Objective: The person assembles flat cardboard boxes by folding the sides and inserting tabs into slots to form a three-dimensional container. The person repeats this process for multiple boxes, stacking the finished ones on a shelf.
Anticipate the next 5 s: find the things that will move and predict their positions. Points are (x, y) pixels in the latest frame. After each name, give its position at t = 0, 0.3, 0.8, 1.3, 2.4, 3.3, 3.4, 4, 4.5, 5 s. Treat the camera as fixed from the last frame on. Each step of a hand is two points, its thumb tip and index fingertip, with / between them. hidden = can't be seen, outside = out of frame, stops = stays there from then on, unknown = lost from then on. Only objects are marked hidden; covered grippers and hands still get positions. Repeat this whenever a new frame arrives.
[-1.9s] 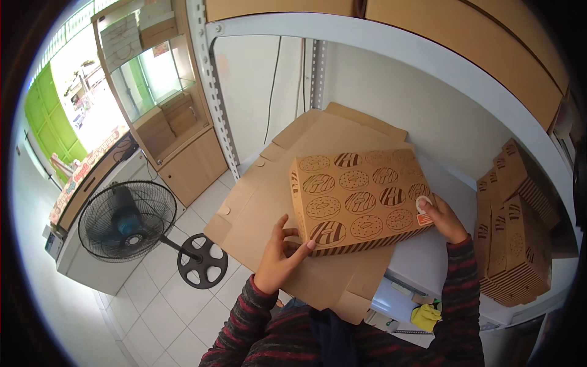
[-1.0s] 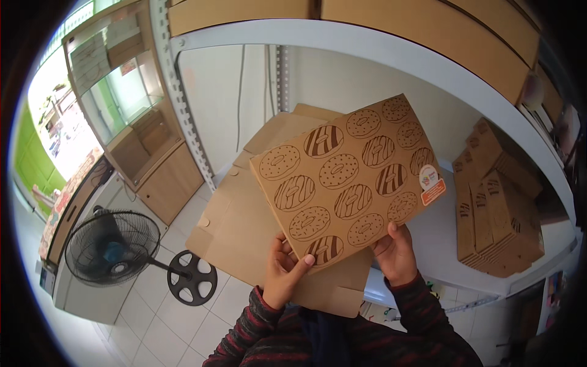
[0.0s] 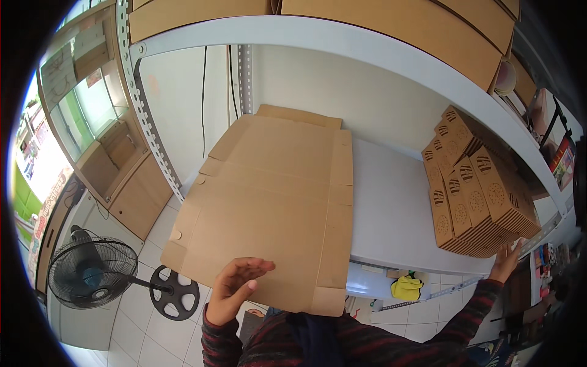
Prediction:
assembled donut-print cardboard box: (505, 193) (502, 189) (491, 179) stops
flat brown cardboard box blank: (272, 198) (272, 198) (272, 198) (272, 198) (268, 209) (271, 193) (270, 183) (263, 203) (278, 180) (275, 187)
left hand: (256, 283)/(260, 261) (222, 274)/(224, 256) (218, 276)/(217, 260) (257, 303)/(255, 276) (253, 300)/(251, 281) (218, 272)/(185, 257) (216, 269)/(201, 246) (221, 262)/(215, 243) (232, 240)/(242, 225) (241, 259)/(252, 245)
right hand: (523, 241)/(518, 242) (517, 220)/(531, 212) (516, 207)/(537, 206) (321, 279)/(314, 259) (303, 310)/(295, 288) (327, 242)/(342, 240) (334, 232)/(351, 231) (313, 198)/(324, 194) (365, 131)/(341, 145) (352, 151)/(344, 154)

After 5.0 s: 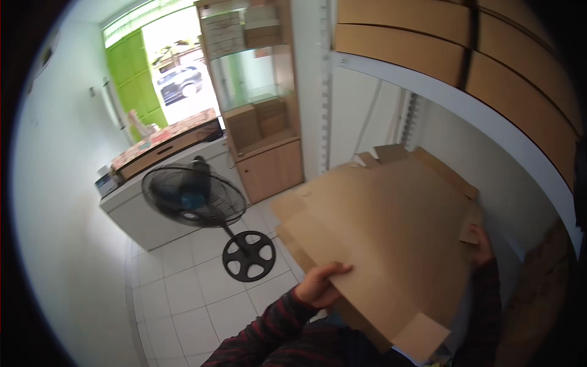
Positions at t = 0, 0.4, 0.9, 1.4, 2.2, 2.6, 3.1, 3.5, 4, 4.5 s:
flat brown cardboard box blank: (394, 225) (418, 227) (409, 239) (411, 236) (426, 232) (411, 242) (423, 227) (414, 232) (412, 226) (408, 224)
left hand: (346, 266)/(359, 261) (342, 280)/(345, 268) (337, 280)/(339, 264) (326, 229)/(321, 207) (333, 246)/(341, 212) (309, 301)/(330, 273) (328, 311)/(339, 290) (321, 288)/(329, 269) (331, 279)/(323, 275) (327, 263)/(321, 268)
right hand: (471, 223)/(464, 223) (495, 208)/(493, 198) (486, 226)/(488, 217) (491, 252)/(491, 245) (512, 249)/(506, 242) (489, 257)/(492, 248) (503, 254)/(507, 246) (487, 258)/(488, 250) (501, 254)/(514, 253) (413, 266)/(417, 253)

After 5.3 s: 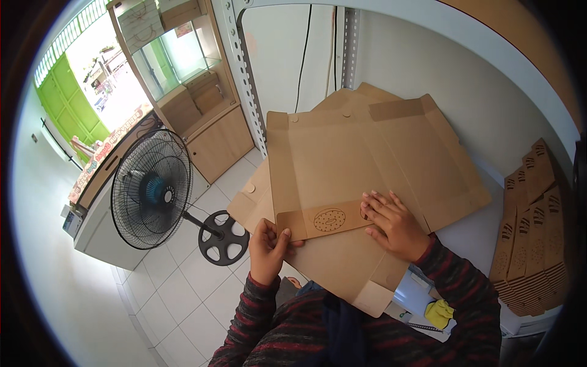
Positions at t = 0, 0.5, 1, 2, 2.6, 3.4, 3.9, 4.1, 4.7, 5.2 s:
flat brown cardboard box blank: (374, 165) (373, 164) (372, 168) (374, 167) (377, 166) (373, 167) (374, 173) (367, 178) stops
left hand: (287, 228)/(280, 232) (291, 229)/(292, 226) (290, 228)/(273, 222) (342, 255)/(347, 225) (345, 259)/(346, 227) (304, 253)/(298, 231) (273, 233)/(278, 228) (247, 228)/(247, 220) (256, 241)/(257, 221) (251, 243)/(253, 231)
right hand: (368, 232)/(365, 206) (378, 217)/(375, 195) (376, 234)/(380, 235) (402, 234)/(401, 182) (414, 196)/(419, 175) (443, 238)/(438, 199) (450, 235)/(446, 229) (431, 239)/(431, 230) (417, 225)/(426, 191) (478, 231)/(489, 218)

